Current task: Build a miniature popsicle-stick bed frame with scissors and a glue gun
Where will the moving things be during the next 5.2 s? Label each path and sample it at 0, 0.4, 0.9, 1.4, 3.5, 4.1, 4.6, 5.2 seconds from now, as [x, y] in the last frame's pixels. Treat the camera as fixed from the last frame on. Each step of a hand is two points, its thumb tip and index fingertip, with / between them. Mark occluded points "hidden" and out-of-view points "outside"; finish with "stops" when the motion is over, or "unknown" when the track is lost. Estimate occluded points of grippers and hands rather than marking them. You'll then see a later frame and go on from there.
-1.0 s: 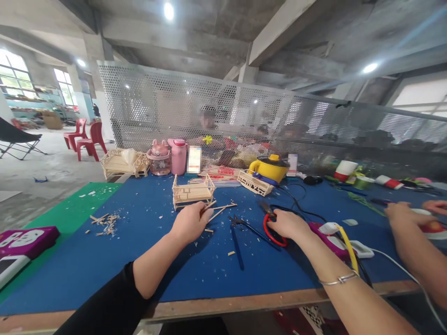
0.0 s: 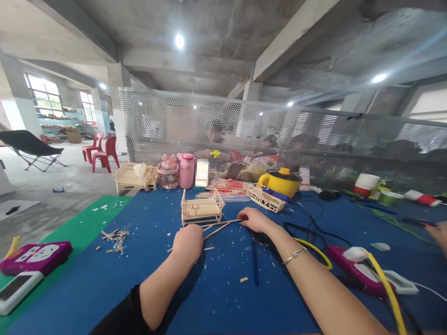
blue handled cutting pliers: [256, 248] [256, 248] [256, 248] [256, 248] [256, 248] [256, 248] [257, 248] [254, 225]
long thin wooden stick: [225, 222] [235, 223] [244, 227] [242, 228] [227, 230] [214, 232] [236, 233] [236, 233]
short wooden stick piece: hidden hidden hidden hidden hidden [207, 220] [213, 220] [224, 220]
left hand: [200, 233]/[199, 238] [202, 234]/[200, 239] [206, 233]/[204, 232] [203, 233]/[201, 235] [202, 222]/[200, 222] [206, 229]/[202, 228] [211, 224]/[212, 234] [226, 229]/[224, 235]
right hand: [243, 222]/[239, 221] [245, 223]/[245, 219] [252, 225]/[252, 221] [250, 223]/[249, 218] [244, 217]/[246, 212] [238, 227]/[240, 232] [273, 251]/[275, 253] [269, 227]/[268, 227]

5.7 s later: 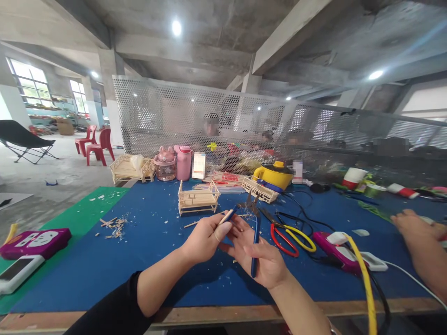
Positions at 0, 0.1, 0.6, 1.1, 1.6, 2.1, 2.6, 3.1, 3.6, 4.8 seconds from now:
blue handled cutting pliers: [249, 221] [250, 221] [255, 220] [237, 226] [234, 228] [243, 226] [220, 235] [261, 241] [242, 228] [235, 235]
short wooden stick piece: [226, 217] [225, 217] [219, 203] [227, 207] [226, 209] [179, 187] [206, 205] [211, 211] [221, 210] [224, 215]
left hand: [233, 221]/[238, 230] [234, 222]/[238, 228] [215, 207]/[223, 216] [222, 212]/[226, 217] [221, 215]/[220, 225] [188, 187]/[190, 203] [220, 207]/[208, 211] [214, 214]/[213, 219] [220, 212]/[225, 218] [223, 217]/[222, 227]
right hand: [244, 240]/[230, 214] [245, 230]/[231, 211] [258, 246]/[239, 216] [248, 242]/[229, 213] [246, 253]/[225, 235] [257, 243]/[239, 221] [240, 256]/[212, 241] [284, 275]/[239, 243] [250, 244]/[237, 223] [245, 264]/[229, 245]

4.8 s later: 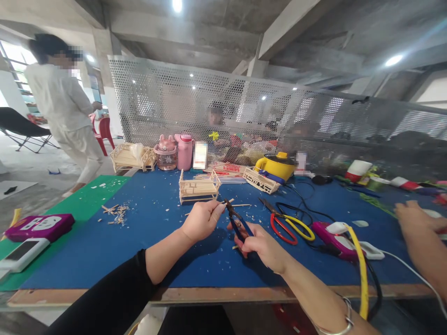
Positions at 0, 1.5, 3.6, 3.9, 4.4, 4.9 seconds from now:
blue handled cutting pliers: [237, 221] [230, 201] [229, 203] [229, 203] [229, 204] [230, 209]
short wooden stick piece: [225, 204] [192, 175] hidden [215, 195] stops
left hand: [224, 206]/[223, 216] [194, 186]/[198, 184] unknown
right hand: [245, 250]/[229, 232] [237, 213]/[232, 205] [233, 214]/[224, 203] [233, 214]/[223, 205] [234, 219]/[226, 216] [233, 227]/[218, 222]

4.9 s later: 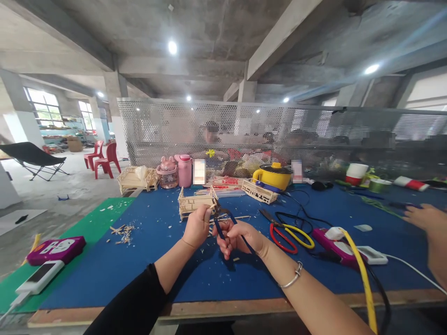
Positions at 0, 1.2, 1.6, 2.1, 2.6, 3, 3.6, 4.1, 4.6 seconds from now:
blue handled cutting pliers: [223, 221] [249, 209] [234, 211] [227, 220] [223, 220] [223, 220] [222, 218] [219, 220] [219, 223]
short wooden stick piece: [212, 207] [205, 214] [208, 205] [214, 211] [212, 209] [212, 208] [213, 207] hidden hidden
left hand: [208, 209]/[211, 211] [209, 221]/[203, 222] [209, 208]/[212, 209] [217, 216]/[217, 219] [214, 213]/[217, 215] [213, 211]/[217, 210] [211, 210]/[215, 217] [206, 199]/[209, 218] [204, 197]/[207, 217]
right hand: [227, 238]/[213, 234] [257, 217]/[237, 216] [236, 223]/[226, 210] [232, 231]/[220, 219] [227, 230]/[218, 223] [227, 230]/[216, 222] [226, 233]/[218, 230] [221, 239]/[216, 236] [223, 244]/[212, 236]

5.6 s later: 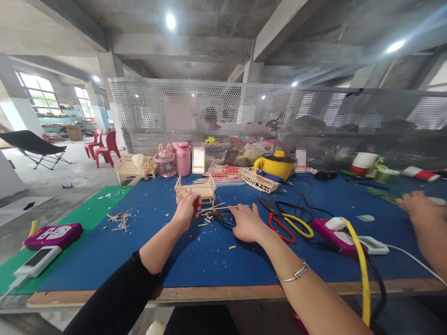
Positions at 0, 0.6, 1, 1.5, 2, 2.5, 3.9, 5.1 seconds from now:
blue handled cutting pliers: [222, 217] [229, 201] [242, 201] [243, 203] stops
short wooden stick piece: hidden [207, 189] [211, 198] [207, 199] [198, 186] [190, 173] [200, 184] [211, 195]
left hand: [199, 193]/[201, 198] [206, 194]/[203, 191] [208, 200]/[207, 201] [202, 200]/[205, 203] [182, 183]/[184, 184] [190, 166]/[194, 173] [199, 184]/[202, 181] [210, 195]/[212, 195]
right hand: [237, 229]/[227, 208] [234, 214]/[227, 195] [244, 212]/[242, 199] [238, 206]/[244, 200] [200, 196]/[202, 203] [197, 192]/[195, 196] [198, 191]/[195, 195] [209, 198]/[206, 201]

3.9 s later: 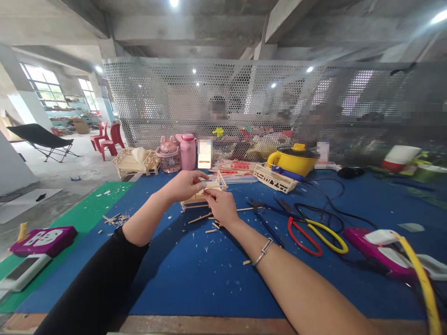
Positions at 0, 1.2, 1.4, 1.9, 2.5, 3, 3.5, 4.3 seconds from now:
blue handled cutting pliers: [263, 211] [263, 211] [263, 211] [266, 214] [240, 191] [249, 197] [240, 210] [236, 214]
short wooden stick piece: [207, 183] [221, 198] [216, 201] [223, 207] [233, 214] [243, 228] [219, 200] [221, 201]
left hand: [206, 184]/[209, 180] [220, 198]/[221, 198] [216, 197]/[217, 199] [229, 210]/[229, 209] [236, 220]/[237, 229] [247, 234]/[242, 243] [221, 204]/[224, 205] [225, 207]/[229, 200]
right hand: [204, 192]/[201, 196] [218, 202]/[215, 205] [224, 222]/[226, 219] [273, 226]/[275, 229] [258, 207]/[252, 221] [259, 230]/[230, 202] [247, 228]/[231, 200] [243, 230]/[224, 212]

